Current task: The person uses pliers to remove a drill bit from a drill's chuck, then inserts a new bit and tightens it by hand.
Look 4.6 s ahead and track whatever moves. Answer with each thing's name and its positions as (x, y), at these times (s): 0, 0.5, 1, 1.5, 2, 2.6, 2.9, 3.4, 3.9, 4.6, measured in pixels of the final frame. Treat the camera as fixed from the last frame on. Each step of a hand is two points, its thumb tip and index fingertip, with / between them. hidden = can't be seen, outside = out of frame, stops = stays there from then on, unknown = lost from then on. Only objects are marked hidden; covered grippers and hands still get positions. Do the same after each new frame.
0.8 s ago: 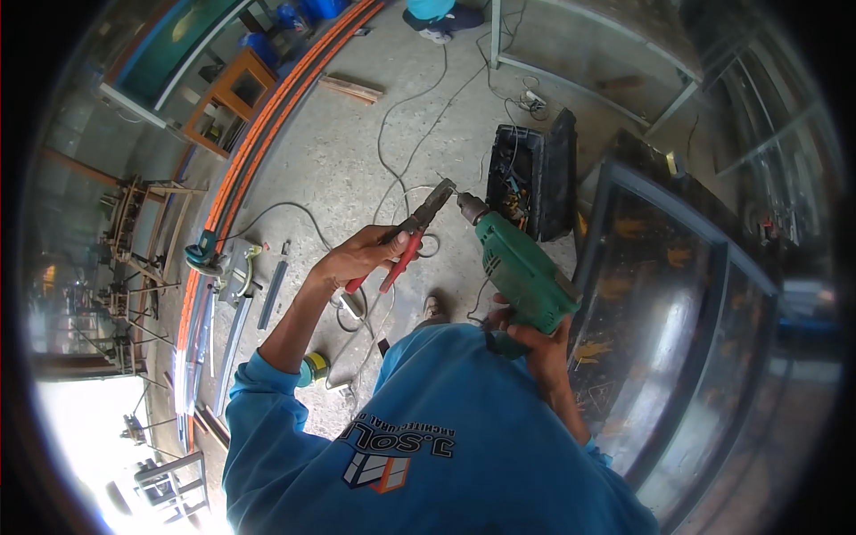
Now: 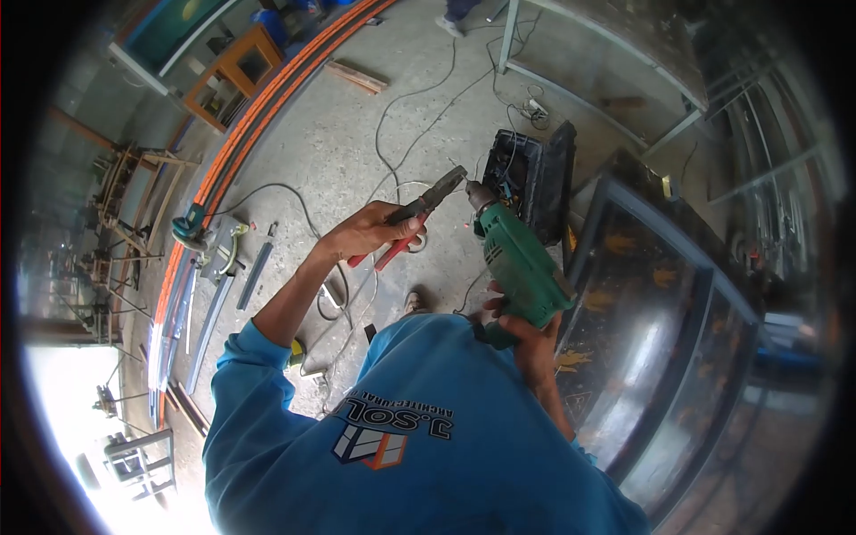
red-handled pliers: (419, 213) (426, 206) (433, 205) (435, 192) (406, 177) (428, 197) (403, 194) (374, 183) (392, 189) (370, 179)
green electric drill: (520, 266) (525, 265) (529, 264) (530, 254) (531, 250) (520, 252) (499, 238) (464, 218) (488, 228) (505, 255)
left hand: (418, 223)/(418, 231) (427, 220)/(428, 230) (435, 218)/(430, 229) (442, 207)/(430, 223) (412, 183)/(415, 198) (422, 204)/(432, 217) (400, 197)/(410, 214) (370, 188)/(380, 207) (397, 198)/(390, 217) (372, 185)/(378, 200)

